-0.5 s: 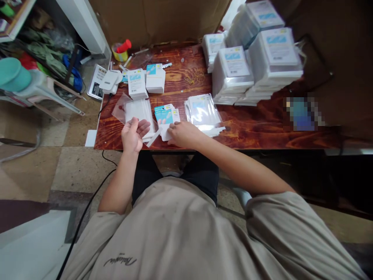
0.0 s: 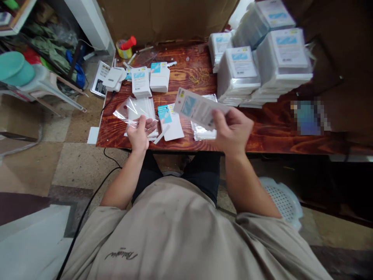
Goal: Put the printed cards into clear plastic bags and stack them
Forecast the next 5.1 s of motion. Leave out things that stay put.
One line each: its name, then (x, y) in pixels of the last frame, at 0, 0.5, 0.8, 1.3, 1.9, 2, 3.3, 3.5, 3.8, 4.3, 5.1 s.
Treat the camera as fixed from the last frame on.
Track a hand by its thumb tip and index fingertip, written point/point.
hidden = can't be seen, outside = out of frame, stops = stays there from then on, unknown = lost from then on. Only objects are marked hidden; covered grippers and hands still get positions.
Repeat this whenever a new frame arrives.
clear plastic bag: (133, 117) (142, 115) (136, 114) (168, 126) (206, 113) stops
printed card: (199, 108) (176, 131) (171, 130) (168, 126) (206, 112) stops
clear plastic bag: hidden hidden hidden (142, 118) (139, 116) (137, 115) (115, 110) (107, 109) (123, 116) (131, 119) (154, 126)
printed card: hidden hidden hidden hidden (170, 122) (170, 122) (147, 95) (143, 90) (162, 134) (166, 131) (155, 126)
left hand: (143, 113)/(143, 119) (157, 117)/(154, 121) (159, 120)/(154, 121) (178, 136)/(174, 133) (134, 121)/(129, 122) (133, 120)/(130, 125) (123, 116)/(125, 116) (123, 113)/(125, 115) (136, 114)/(137, 116) (154, 125)/(151, 122) (167, 131)/(167, 129)
right hand: (210, 113)/(204, 115) (193, 132)/(190, 139) (185, 139)/(188, 145) (178, 135)/(181, 132) (171, 137)/(172, 129) (171, 139)/(173, 137) unknown

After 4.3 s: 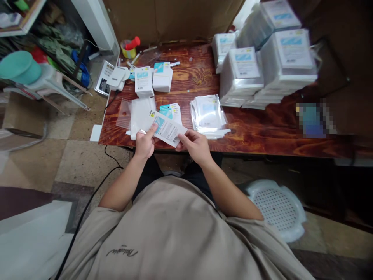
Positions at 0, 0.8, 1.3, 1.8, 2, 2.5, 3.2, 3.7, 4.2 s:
clear plastic bag: (133, 117) (156, 124) (207, 114) (208, 113) (208, 113) (208, 113) (208, 113) (208, 113) hidden
printed card: (167, 129) (157, 124) (207, 112) (208, 112) (208, 112) (208, 112) (208, 112) (208, 112) hidden
clear plastic bag: hidden hidden (145, 116) (140, 114) (133, 107) (131, 108) (136, 112) (159, 121) (205, 113)
printed card: hidden hidden (172, 121) (172, 121) (172, 120) (171, 122) (170, 120) (160, 119) (206, 111)
left hand: (155, 123)/(153, 120) (168, 130)/(168, 127) (143, 119)/(130, 115) (132, 115)/(131, 121) (130, 111)/(131, 115) (140, 106)/(140, 109) (153, 113)/(152, 114) (171, 127)/(169, 124) (142, 120)/(133, 116)
right hand: (179, 134)/(181, 140) (169, 133)/(177, 125) (212, 117)/(220, 113) (172, 137)/(173, 136) (172, 136)/(171, 135) (176, 140)/(175, 142) (184, 123)/(188, 129) (172, 131)/(181, 129) (210, 119)/(215, 117)

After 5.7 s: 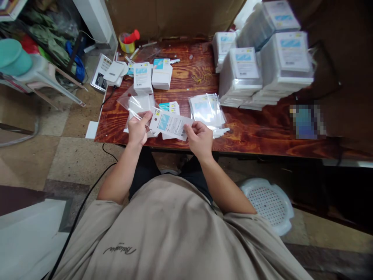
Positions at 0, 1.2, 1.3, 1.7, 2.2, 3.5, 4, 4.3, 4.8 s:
clear plastic bag: (136, 107) (164, 119) (171, 121) (204, 111) stops
printed card: (171, 124) (164, 118) (171, 119) (204, 109) stops
clear plastic bag: hidden (142, 115) (142, 115) (142, 115) (137, 113) (110, 109) (128, 105) (131, 108) (134, 112)
printed card: hidden hidden hidden (171, 121) (171, 120) (140, 92) (165, 130) (173, 137) (172, 124)
left hand: (151, 110)/(147, 113) (173, 134)/(169, 131) (174, 134)/(169, 130) (137, 119)/(128, 118) (128, 112)/(127, 116) (105, 106)/(112, 110) (137, 108)/(140, 114) (145, 108)/(144, 114) (152, 113)/(149, 117)
right hand: (183, 124)/(186, 130) (170, 133)/(175, 126) (180, 126)/(181, 120) (195, 117)/(202, 109) (171, 138)/(171, 136) (151, 96)/(150, 96) (179, 129)/(182, 133) (187, 133)/(189, 138) (184, 130)/(188, 136)

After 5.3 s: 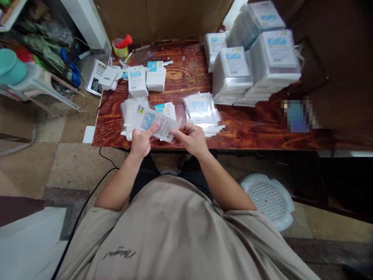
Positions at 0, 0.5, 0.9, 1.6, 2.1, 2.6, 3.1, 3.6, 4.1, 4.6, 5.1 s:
clear plastic bag: (143, 120) (161, 118) (202, 112) (200, 111) (200, 111) (200, 111) (200, 111) hidden hidden hidden hidden
printed card: (157, 124) (161, 117) (202, 111) (200, 109) (200, 109) (200, 109) (200, 109) hidden hidden hidden hidden
clear plastic bag: hidden hidden (138, 115) (129, 106) (132, 114) (129, 112) (148, 119) (203, 110) stops
printed card: hidden hidden (167, 122) (167, 121) (171, 127) (163, 126) (150, 119) (203, 108) stops
clear plastic bag: hidden hidden hidden hidden hidden hidden hidden (139, 116) (135, 114) (119, 103) (127, 103)
printed card: hidden hidden hidden hidden hidden hidden hidden (168, 124) (166, 123) (179, 114) (177, 132)
left hand: (161, 125)/(154, 118) (174, 130)/(171, 128) (135, 117)/(126, 113) (136, 113)/(131, 109) (136, 109)/(136, 115) (148, 121)/(147, 122) (162, 127)/(159, 125) (135, 119)/(124, 116) (126, 116)/(126, 120) (134, 105)/(133, 109) (142, 106)/(139, 110)
right hand: (170, 130)/(177, 136) (174, 132)/(177, 127) (205, 115)/(213, 111) (172, 138)/(170, 138) (183, 127)/(185, 136) (176, 131)/(174, 136) (165, 132)/(171, 137) (208, 113)/(212, 111) (168, 142)/(169, 138) (187, 121)/(184, 124) (194, 128)/(194, 134)

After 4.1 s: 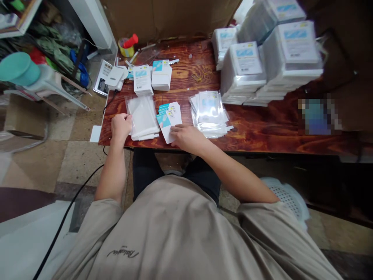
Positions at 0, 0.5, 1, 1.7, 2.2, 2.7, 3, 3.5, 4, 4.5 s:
clear plastic bag: (140, 114) (124, 104) (132, 104) (130, 109) (152, 118) (207, 107) (208, 109) stops
printed card: (171, 123) (184, 114) (181, 133) (165, 127) (157, 120) (207, 105) (207, 107) stops
clear plastic bag: hidden hidden hidden hidden hidden (144, 115) (144, 115) (125, 107) (127, 99) (141, 105)
left hand: (131, 116)/(131, 120) (139, 105)/(138, 109) (146, 106)/(144, 110) (156, 115)/(151, 114) (158, 119)/(157, 117) (156, 119)/(148, 116) (139, 119)/(130, 118) (126, 113)/(128, 118) (135, 105)/(135, 108) (151, 108)/(150, 113)
right hand: (173, 143)/(174, 139) (192, 122)/(189, 124) (200, 130)/(200, 136) (177, 137)/(180, 144) (170, 134)/(173, 143) (202, 114)/(203, 116) (194, 120)/(201, 111) (174, 140)/(174, 140) (176, 141)/(177, 143) (188, 126)/(192, 133)

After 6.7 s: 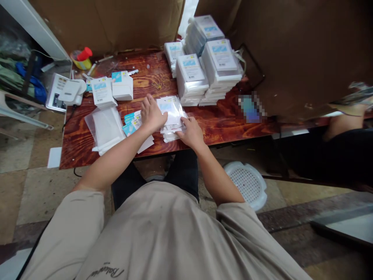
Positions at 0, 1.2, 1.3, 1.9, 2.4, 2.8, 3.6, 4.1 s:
clear plastic bag: (105, 127) (105, 127) (104, 127) (97, 127) (84, 122) (83, 124) (84, 130) (89, 135)
printed card: hidden (137, 132) (137, 133) (144, 130) (137, 137) (100, 104) (132, 132) (130, 137)
left hand: (169, 111)/(159, 93) (100, 126)/(81, 123) unknown
right hand: (177, 131)/(181, 118) (144, 154)/(141, 144) (144, 151)/(144, 147) (154, 135)/(153, 135) (148, 138)/(150, 140) (115, 110)/(113, 110) (141, 128)/(142, 130) (138, 140)/(144, 144)

